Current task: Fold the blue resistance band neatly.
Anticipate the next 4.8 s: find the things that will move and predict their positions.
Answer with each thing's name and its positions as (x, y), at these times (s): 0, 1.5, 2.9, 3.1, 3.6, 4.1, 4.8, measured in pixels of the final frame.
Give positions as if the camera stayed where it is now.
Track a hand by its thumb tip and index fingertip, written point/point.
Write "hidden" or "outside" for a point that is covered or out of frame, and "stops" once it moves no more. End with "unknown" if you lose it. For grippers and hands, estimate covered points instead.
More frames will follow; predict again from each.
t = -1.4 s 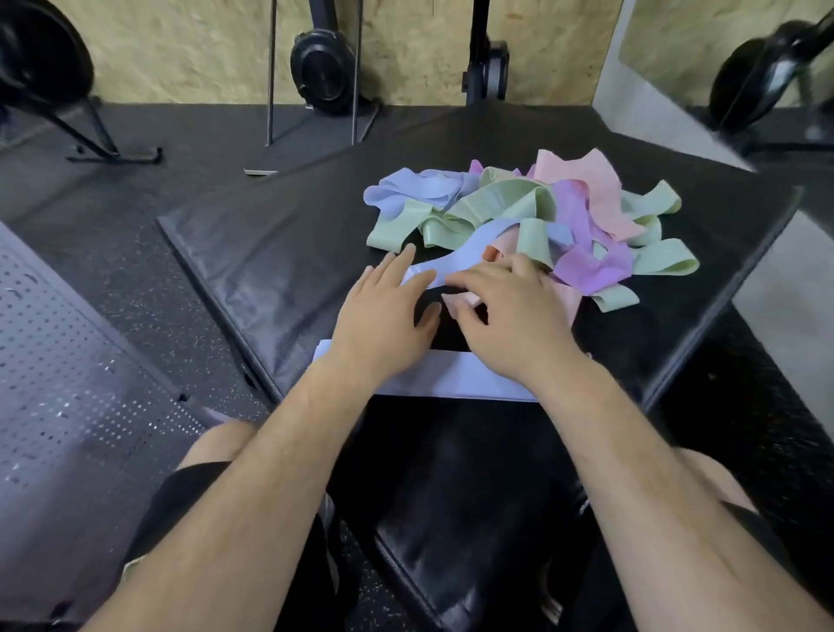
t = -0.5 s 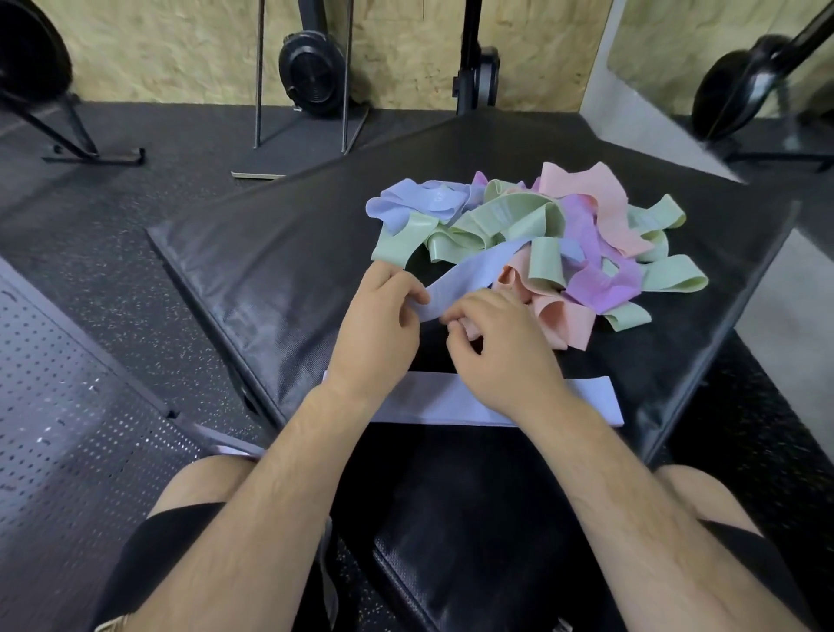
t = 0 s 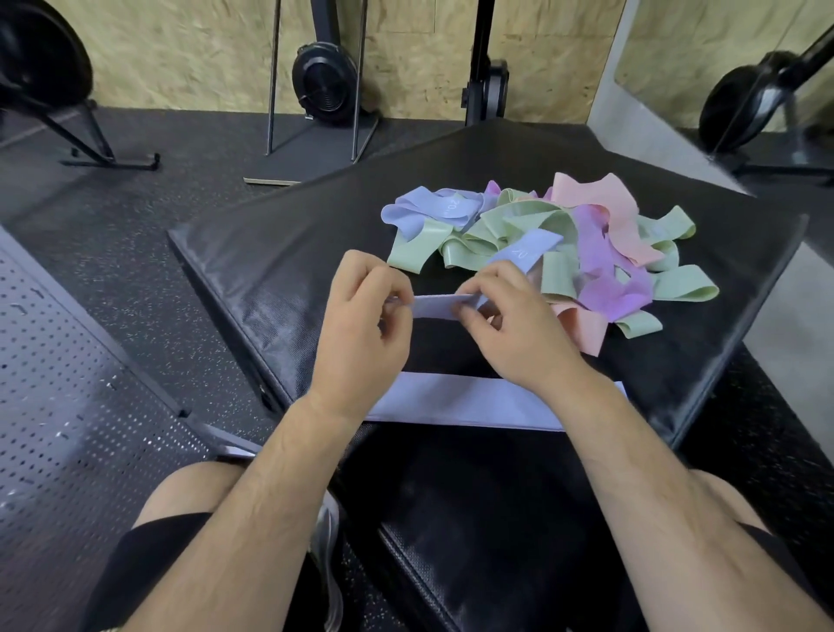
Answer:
blue resistance band: (480, 289) (444, 399) (471, 410) (463, 401) (467, 393) (487, 401) (486, 396)
left hand: (380, 306)/(401, 303) (347, 353)/(367, 346) (405, 393)/(396, 351) (406, 394)/(396, 351) (404, 391)/(392, 346) (453, 393)/(446, 354) (465, 395)/(455, 346)
right hand: (456, 303)/(454, 302) (412, 370)/(433, 383) (434, 381)/(450, 390) (437, 380)/(444, 380) (466, 378)/(503, 379) (468, 386)/(504, 385) (531, 394)/(561, 391)

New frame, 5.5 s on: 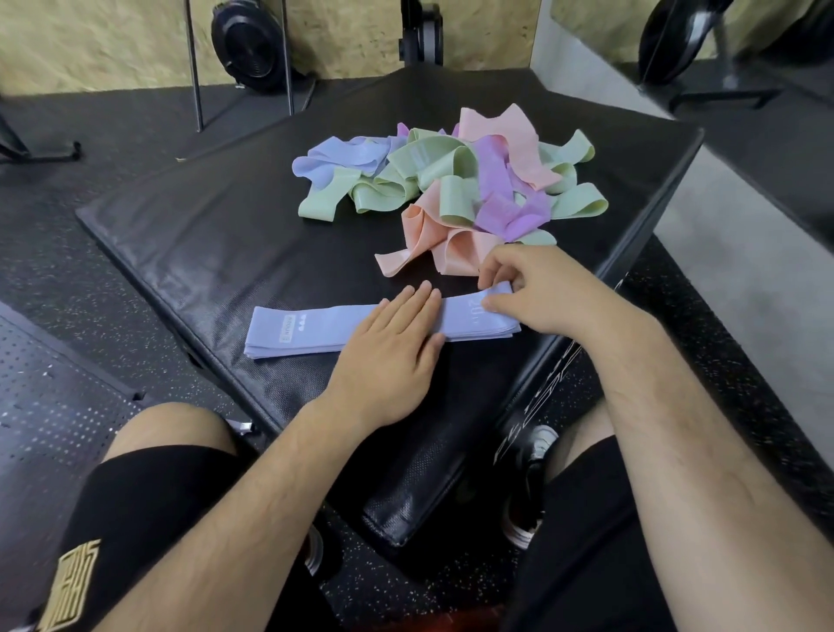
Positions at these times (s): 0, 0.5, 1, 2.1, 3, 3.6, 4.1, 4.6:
blue resistance band: (335, 156) (335, 156) (335, 156) (331, 156) (324, 148) (335, 223) (359, 252) (357, 222)
left hand: (439, 333)/(436, 290) (472, 342)/(482, 299) (459, 317)/(475, 272) (295, 184)/(297, 169) (299, 177)/(284, 136) (306, 182)/(319, 173) (338, 229)/(352, 220) (302, 113)/(319, 98)
right hand: (486, 304)/(485, 291) (486, 305)/(488, 306) (476, 278)/(468, 273) (346, 162)/(348, 178) (341, 153)/(328, 139) (339, 200)/(313, 199) (364, 249)/(368, 209) (357, 152)/(344, 141)

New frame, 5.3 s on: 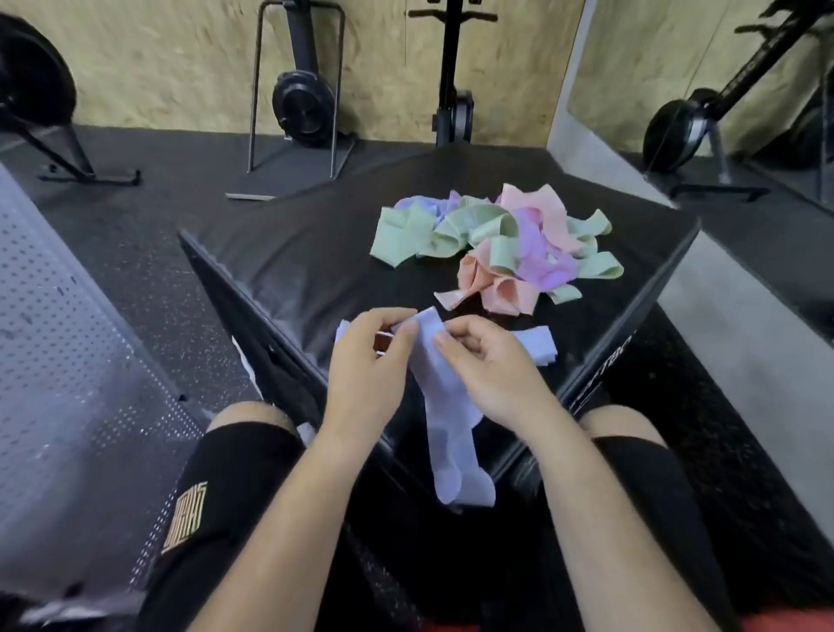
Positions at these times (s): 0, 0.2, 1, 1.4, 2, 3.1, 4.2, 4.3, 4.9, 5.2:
blue resistance band: (450, 410) (445, 436) (460, 370) (440, 361) (441, 367) (450, 371) (456, 348) (459, 348) (464, 346) (463, 339)
left hand: (412, 322)/(426, 317) (398, 355)/(405, 354) (365, 309)/(364, 308) (352, 313)/(347, 300) (349, 325)/(349, 313) (388, 335)/(376, 320) (439, 338)/(434, 315) (448, 346)/(439, 322) stops
right hand: (438, 336)/(431, 342) (423, 367)/(423, 378) (400, 314)/(414, 329) (396, 323)/(420, 331) (399, 330)/(396, 330) (417, 348)/(424, 339) (465, 345)/(477, 345) (470, 354)/(474, 345) (525, 340)/(549, 345) (531, 330)/(533, 340)

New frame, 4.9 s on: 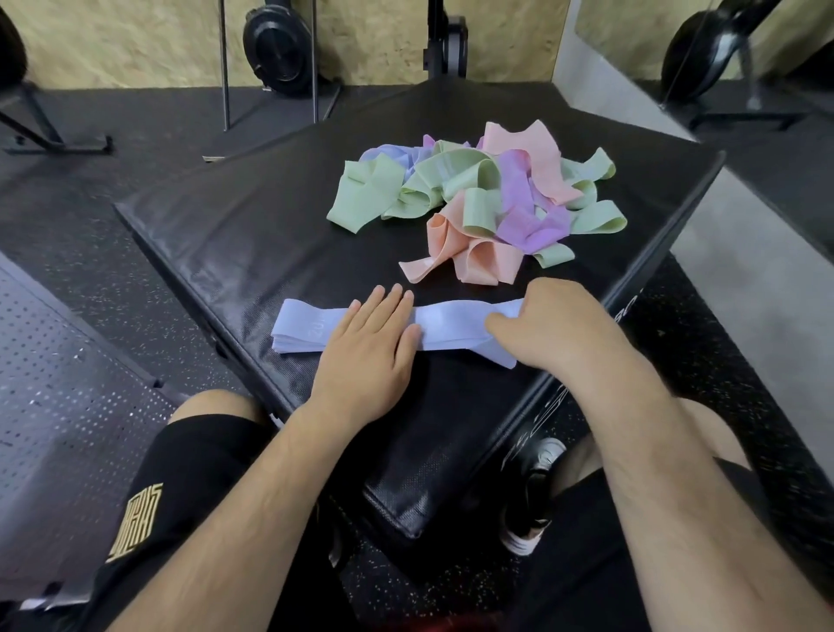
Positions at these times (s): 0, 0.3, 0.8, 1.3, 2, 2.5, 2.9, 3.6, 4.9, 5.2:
blue resistance band: (430, 324) (428, 317) (426, 315) (421, 316) (424, 322) (440, 324) (444, 322) (409, 326) stops
blue resistance band: hidden hidden hidden hidden hidden hidden hidden hidden outside (377, 120)
blue resistance band: hidden hidden hidden hidden hidden hidden hidden hidden outside (324, 123)
left hand: (411, 328)/(403, 295) (413, 327)/(403, 293) (412, 325)/(405, 290) (412, 324)/(404, 289) (434, 336)/(413, 299) (476, 345)/(478, 293) (482, 338)/(485, 291) (424, 167)/(434, 147) outside (346, 84)/(352, 74)
right hand: (500, 315)/(529, 321) (505, 305)/(508, 316) (507, 277)/(498, 289) (509, 269)/(508, 267) (520, 306)/(510, 295) (497, 345)/(491, 301) (490, 337)/(487, 299) (435, 154)/(424, 147) outside (431, 76)/(426, 90)

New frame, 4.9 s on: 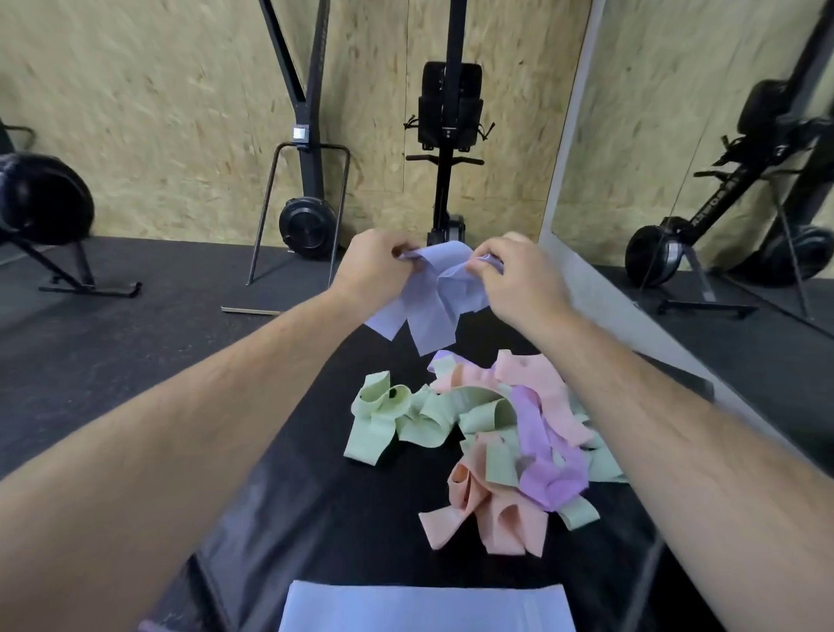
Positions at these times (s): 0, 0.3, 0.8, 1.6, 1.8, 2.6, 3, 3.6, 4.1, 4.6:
blue resistance band: (440, 293) (413, 403) (409, 482) (397, 428) (398, 411) (435, 497) outside outside outside outside
blue resistance band: (401, 309) (370, 413) (392, 501) stops
left hand: (413, 261)/(414, 267) (389, 372)/(395, 359) (373, 420)/(405, 413) (357, 303)/(397, 283) (370, 286)/(428, 263) (378, 307)/(399, 267) (473, 402)/(482, 411) (354, 544)/(360, 552) (293, 585)/(297, 580) (294, 590)/(299, 581)
right hand: (476, 258)/(472, 270) (465, 372)/(460, 380) (424, 436)/(428, 385) (471, 338)/(452, 325) (474, 330)/(442, 302) (463, 282)/(466, 300) (478, 496)/(457, 505) (397, 587)/(418, 603) (366, 593)/(400, 604) (361, 605)/(398, 609)

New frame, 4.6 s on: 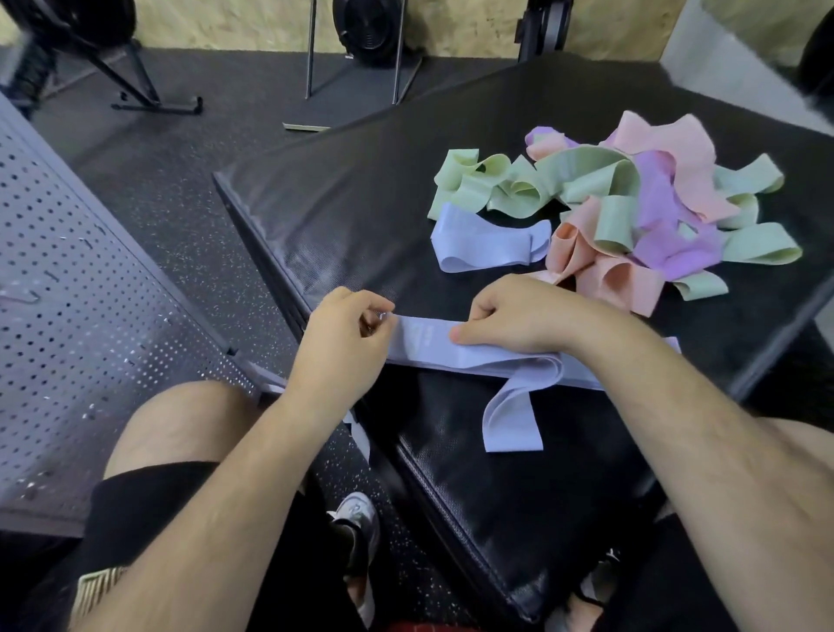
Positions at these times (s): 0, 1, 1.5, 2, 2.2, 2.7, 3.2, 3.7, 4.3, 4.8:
blue resistance band: (521, 364) (524, 350) (538, 355) (535, 352) (555, 355) (502, 349) (493, 349) (521, 354) stops
left hand: (387, 315)/(391, 309) (454, 343)/(433, 299) (522, 344)/(504, 302) (525, 350)/(503, 304) (547, 357)/(553, 305) (588, 372)/(584, 323) (589, 376)/(599, 334) (542, 326)/(537, 282) (485, 280)/(466, 285) (480, 251)/(479, 197)
right hand: (453, 332)/(491, 337) (524, 335)/(574, 343) (524, 343)/(569, 350) (591, 350)/(616, 352) (590, 350)/(617, 353) (674, 355)/(652, 326) (661, 370)/(656, 363) (552, 301)/(545, 280) (514, 267)/(515, 259) (502, 245)/(485, 238)

